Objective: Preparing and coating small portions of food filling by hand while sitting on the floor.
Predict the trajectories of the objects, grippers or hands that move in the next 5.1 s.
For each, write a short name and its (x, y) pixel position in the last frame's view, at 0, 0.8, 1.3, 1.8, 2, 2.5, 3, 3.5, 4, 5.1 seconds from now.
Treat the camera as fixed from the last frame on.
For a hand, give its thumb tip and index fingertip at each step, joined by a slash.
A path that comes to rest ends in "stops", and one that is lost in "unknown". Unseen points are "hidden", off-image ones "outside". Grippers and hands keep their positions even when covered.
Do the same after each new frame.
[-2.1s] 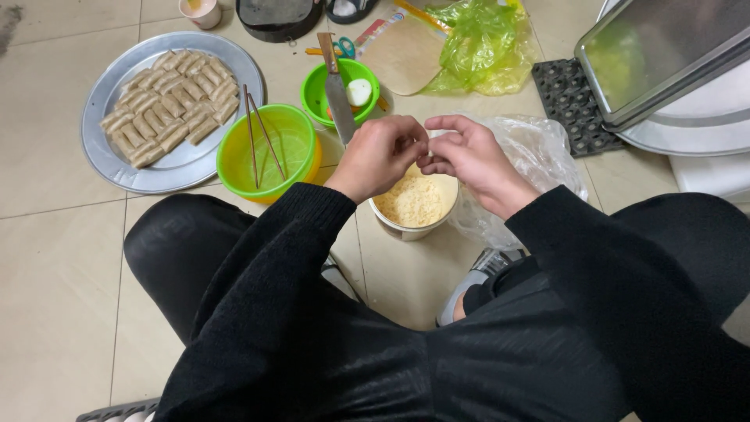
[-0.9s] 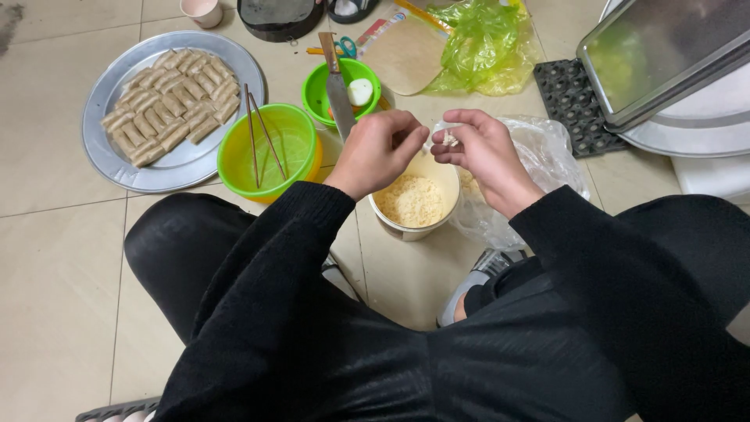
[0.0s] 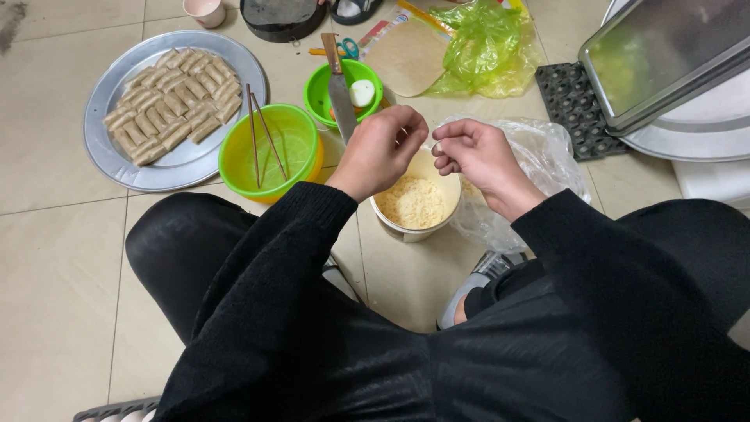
left hand: (419, 137)/(420, 134) (427, 151)/(427, 143) (425, 146)/(419, 149) (423, 145)/(420, 145) (426, 148)/(420, 151) (418, 140)/(418, 141) (420, 145)/(421, 143) (415, 135)/(416, 134) (419, 153)/(415, 157) (423, 144)/(421, 142)

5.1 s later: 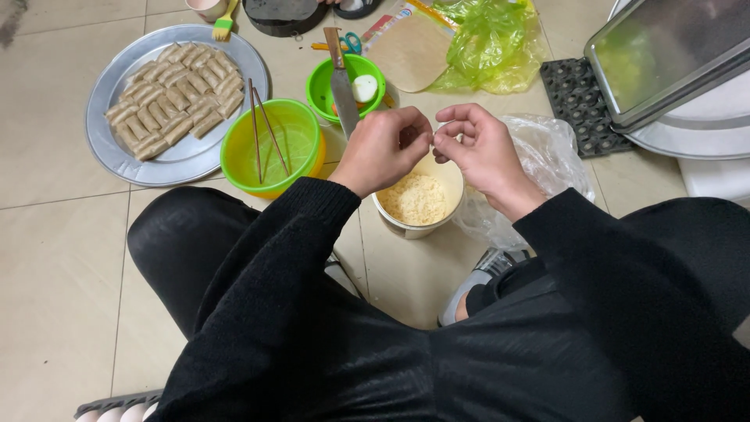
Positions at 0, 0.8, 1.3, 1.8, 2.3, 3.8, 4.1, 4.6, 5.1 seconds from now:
left hand: (425, 140)/(423, 138) (426, 141)/(421, 143) (416, 120)/(412, 131) (427, 140)/(427, 134) (429, 144)/(429, 139) (424, 128)/(424, 127) (424, 131)/(427, 127) (430, 134)/(428, 135) (428, 154)/(426, 157)
right hand: (440, 141)/(443, 115) (441, 144)/(437, 120) (452, 134)/(448, 120) (460, 120)/(443, 109) (448, 131)/(434, 113) (442, 131)/(432, 133) (434, 135)/(431, 140) (437, 132)/(436, 140) (465, 153)/(461, 162)

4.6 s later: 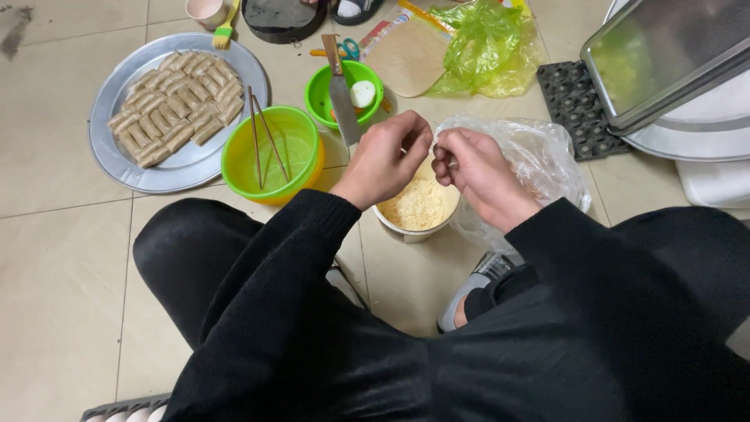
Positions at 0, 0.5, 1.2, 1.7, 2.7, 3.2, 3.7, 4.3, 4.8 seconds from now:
small pale clump of shredded food: (435, 145) hidden hidden (438, 192) hidden hidden hidden (432, 191) hidden
left hand: (428, 140)/(427, 141) (427, 160)/(424, 163) (429, 180)/(428, 184) (428, 185)/(427, 190) (426, 185)/(425, 190) (423, 190)/(423, 187) (439, 204)/(440, 199) (427, 183)/(427, 186) (430, 187)/(429, 193)
right hand: (435, 138)/(434, 145) (462, 158)/(459, 168) (439, 188)/(437, 183) (443, 192)/(440, 191) (445, 193)/(438, 196) (441, 181)/(445, 185) (473, 149)/(441, 162) (438, 188)/(435, 184) (436, 191)/(435, 188)

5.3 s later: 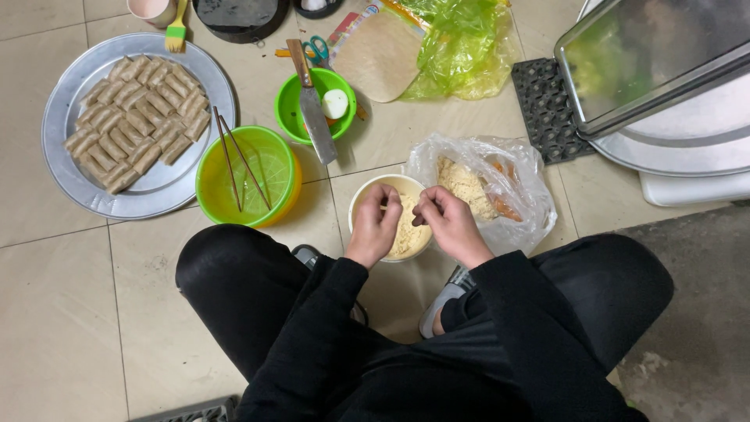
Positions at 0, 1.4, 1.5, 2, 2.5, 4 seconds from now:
left hand: (398, 199)/(399, 204) (408, 211)/(405, 213) (408, 213)/(404, 215) (394, 203)/(396, 205) (406, 211)/(403, 213) (375, 209)/(378, 197)
right hand: (419, 203)/(415, 207) (416, 204)/(412, 208) (413, 206)/(410, 210) (423, 197)/(417, 203) (412, 203)/(410, 209) (428, 186)/(427, 186)

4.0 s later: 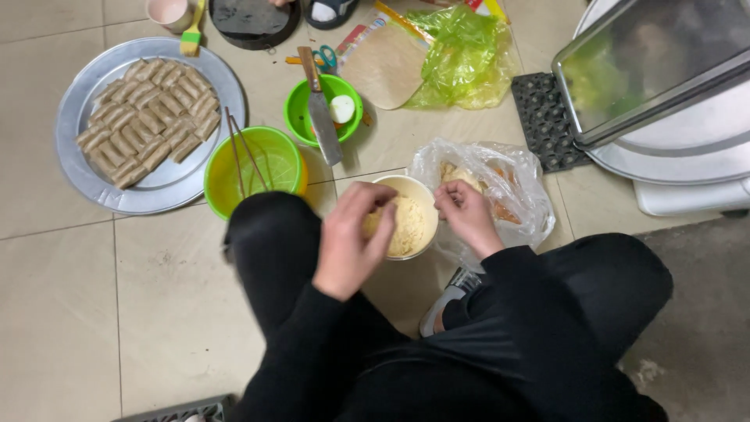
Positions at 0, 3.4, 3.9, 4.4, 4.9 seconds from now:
left hand: (388, 208)/(392, 197) (299, 383)/(297, 394) (363, 213)/(354, 202) (466, 186)/(459, 185) (452, 220)/(441, 182)
right hand: (438, 194)/(436, 194) (248, 210)/(251, 203) (347, 224)/(337, 198) (478, 171)/(464, 166) (481, 208)/(484, 203)

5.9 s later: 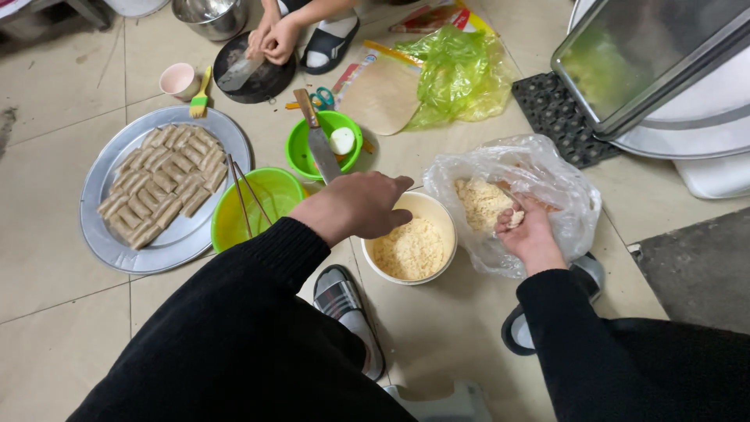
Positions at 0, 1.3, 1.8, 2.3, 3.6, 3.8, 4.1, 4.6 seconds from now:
larger pale clump of shredded food: (516, 218) (427, 206) (429, 202) (436, 200) (452, 188) (457, 176) (450, 165) (467, 198)
left hand: (407, 213)/(403, 186) (406, 177)/(407, 178) (407, 169)/(397, 175) (407, 172)/(396, 177) (403, 182)/(403, 181) (390, 189)/(390, 186) (384, 189)/(385, 187) (398, 209)/(398, 206)
right hand: (519, 194)/(516, 204) (424, 167)/(412, 183) (421, 164)/(419, 178) (434, 157)/(430, 178) (452, 147)/(442, 160) (453, 133)/(447, 149) (442, 128)/(435, 136) (449, 160)/(442, 178)

